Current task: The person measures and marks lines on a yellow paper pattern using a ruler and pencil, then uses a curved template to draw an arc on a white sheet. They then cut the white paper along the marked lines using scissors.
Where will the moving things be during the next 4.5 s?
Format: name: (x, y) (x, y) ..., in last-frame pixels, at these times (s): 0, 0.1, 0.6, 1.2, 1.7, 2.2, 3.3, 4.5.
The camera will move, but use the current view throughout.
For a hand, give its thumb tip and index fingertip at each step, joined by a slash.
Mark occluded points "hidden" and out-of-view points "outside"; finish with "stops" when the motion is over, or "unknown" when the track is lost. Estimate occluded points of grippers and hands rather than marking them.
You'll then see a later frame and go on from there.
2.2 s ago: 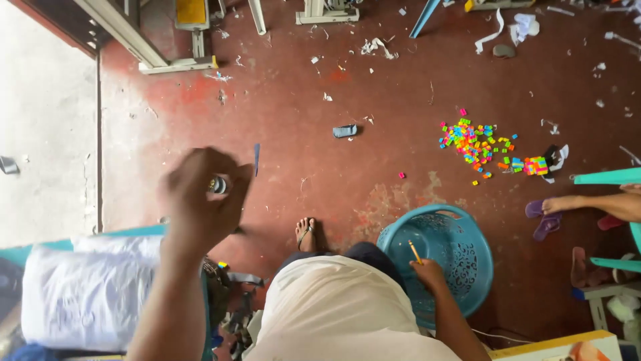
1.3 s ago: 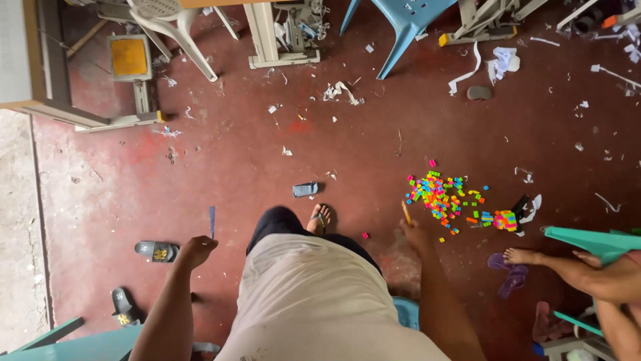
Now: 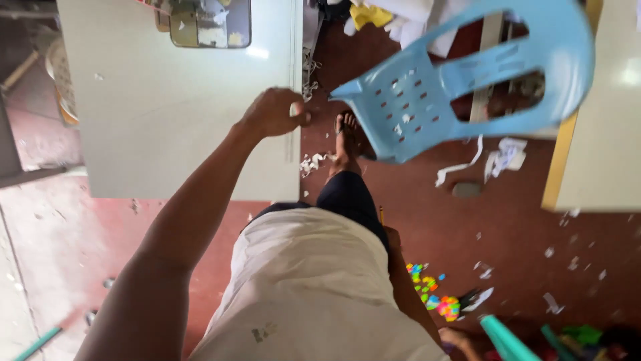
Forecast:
yellow pencil: (382, 217) (395, 194) outside outside outside (367, 62) (181, 266) outside
left hand: (309, 121)/(301, 117) (316, 68)/(312, 57) outside outside outside (312, 5)/outside outside outside
right hand: (380, 232)/(381, 235) (391, 204)/(392, 213) (374, 7)/(379, 13) outside outside (360, 61)/(365, 72) (180, 276)/(192, 271) outside

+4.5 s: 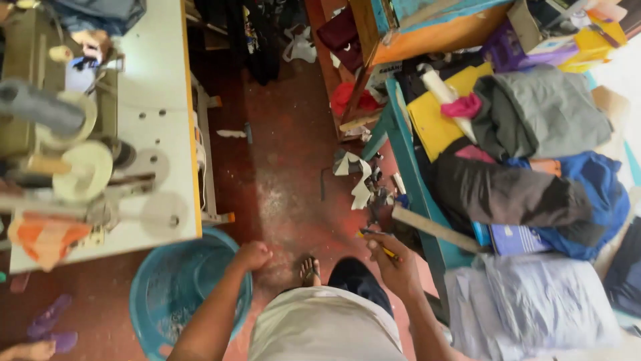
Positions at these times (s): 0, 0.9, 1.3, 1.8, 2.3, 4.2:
yellow pencil: (381, 247) outside outside outside outside outside
left hand: (272, 258)/(267, 264) outside outside outside outside outside
right hand: (373, 246)/(365, 244) outside outside outside outside outside

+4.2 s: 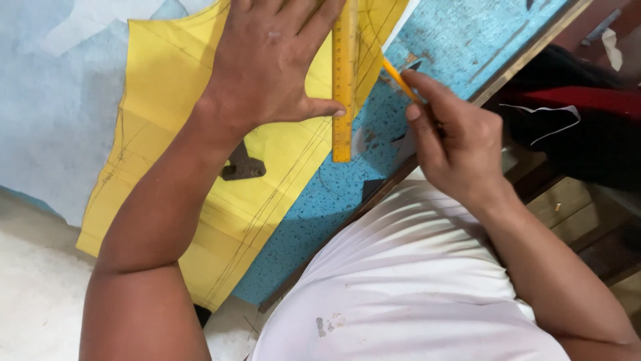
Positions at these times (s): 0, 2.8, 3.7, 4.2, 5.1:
yellow pencil: (403, 83) (383, 93) (366, 126) (397, 98) (455, 46)
yellow straight ruler: (344, 70) (346, 78) (343, 131) (342, 136) (345, 136)
yellow paper pattern: (225, 160) (225, 160) (231, 141) (237, 144) (241, 141)
left hand: (340, 111)/outside (346, 108)/outside (340, 116)/(347, 23) stops
right hand: (411, 108)/(408, 75) (395, 129)/(390, 101) (384, 173)/(374, 148) (416, 45)/(416, 41) (483, 78)/(480, 55)

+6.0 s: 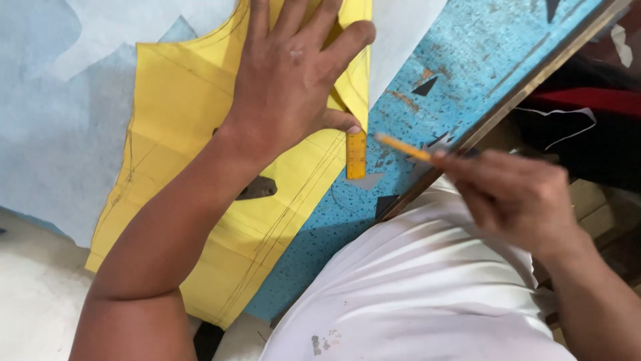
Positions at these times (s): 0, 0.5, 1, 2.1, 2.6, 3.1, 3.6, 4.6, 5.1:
yellow pencil: (411, 150) (405, 86) (413, 17) (482, 61) (390, 16) (359, 227) (330, 136) hidden hidden
yellow straight ruler: (356, 153) (359, 153) (358, 158) (347, 62) (348, 54) (171, 169) (210, 153) (145, 324) (146, 160)
yellow paper pattern: (240, 165) (253, 163) (252, 166) (207, 185) (226, 180) (196, 226) (214, 237) hidden hidden
dark notched metal weight: (255, 186) (255, 186) (255, 186) (255, 186) (255, 186) (236, 168) (237, 150) (155, 288) (206, 181)
left hand: (352, 132)/(356, 38) (356, 134)/(356, 38) (355, 138)/(357, 43) (354, 126)/(320, 78) (354, 145)/(336, 138) (259, 176)/(205, 199) (258, 162)/(232, 179) (185, 281)/(157, 298) (228, 188)/(196, 202)
right hand: (454, 166)/(441, 149) (417, 114)/(415, 123) (432, 38)/(422, 40) (446, 90)/(465, 88) (378, 31)/outside (379, 146)/(327, 170) (336, 123)/(311, 145) unknown

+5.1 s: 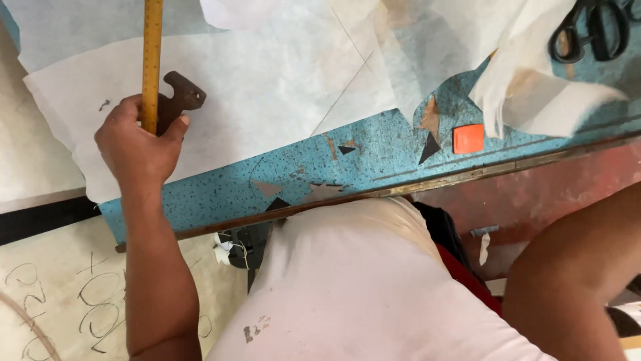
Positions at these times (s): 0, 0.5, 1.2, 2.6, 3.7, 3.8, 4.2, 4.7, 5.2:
yellow pencil: hidden hidden (483, 203) (458, 257) (543, 214) (564, 234) (602, 242) outside (552, 128)
yellow straight ruler: (152, 55) (173, 68) (336, 52) (413, 169) (479, 175) (472, 178) (442, 155) (444, 115) (348, 102)
dark notched metal weight: (178, 100) (191, 103) (194, 112) stops
wooden drawer: hidden hidden (494, 186) (500, 220) (531, 215) stops
curved cardboard template: hidden hidden hidden (484, 190) (489, 193) (498, 197) (530, 224) (516, 222) (405, 169)
left hand: (187, 117)/(158, 107) (199, 118)/(168, 104) (292, 129)/(275, 108) (393, 212)/(385, 209) (454, 207)/(446, 201) (449, 211)/(437, 207) (433, 199)/(419, 197) (423, 195)/(408, 188) (348, 192)/(334, 182)

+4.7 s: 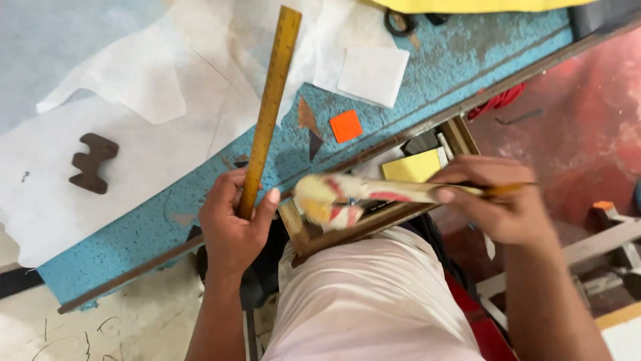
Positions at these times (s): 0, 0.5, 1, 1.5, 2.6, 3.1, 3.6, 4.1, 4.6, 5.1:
yellow pencil: (504, 189) (368, 99) (269, 103) (217, 181) (269, 122) (204, 129) (206, 131) (213, 136) stops
yellow straight ruler: (267, 112) (199, 123) (136, 144) (162, 146) (239, 86) stops
curved cardboard template: (366, 194) (267, 170) (179, 140) (173, 136) (182, 137) (173, 133) (175, 129) (170, 133) (168, 140) (169, 139)
left hand: (269, 189)/(256, 185) (223, 204)/(209, 198) (160, 176)/(150, 177) (167, 175)/(151, 182) (194, 153)/(175, 138) unknown
right hand: (435, 196)/(430, 187) (322, 139)/(321, 114) (240, 122)/(235, 104) (214, 161)/(206, 155) (259, 110)/(258, 94) (203, 132)/(205, 98) (206, 135)/(204, 98) stops

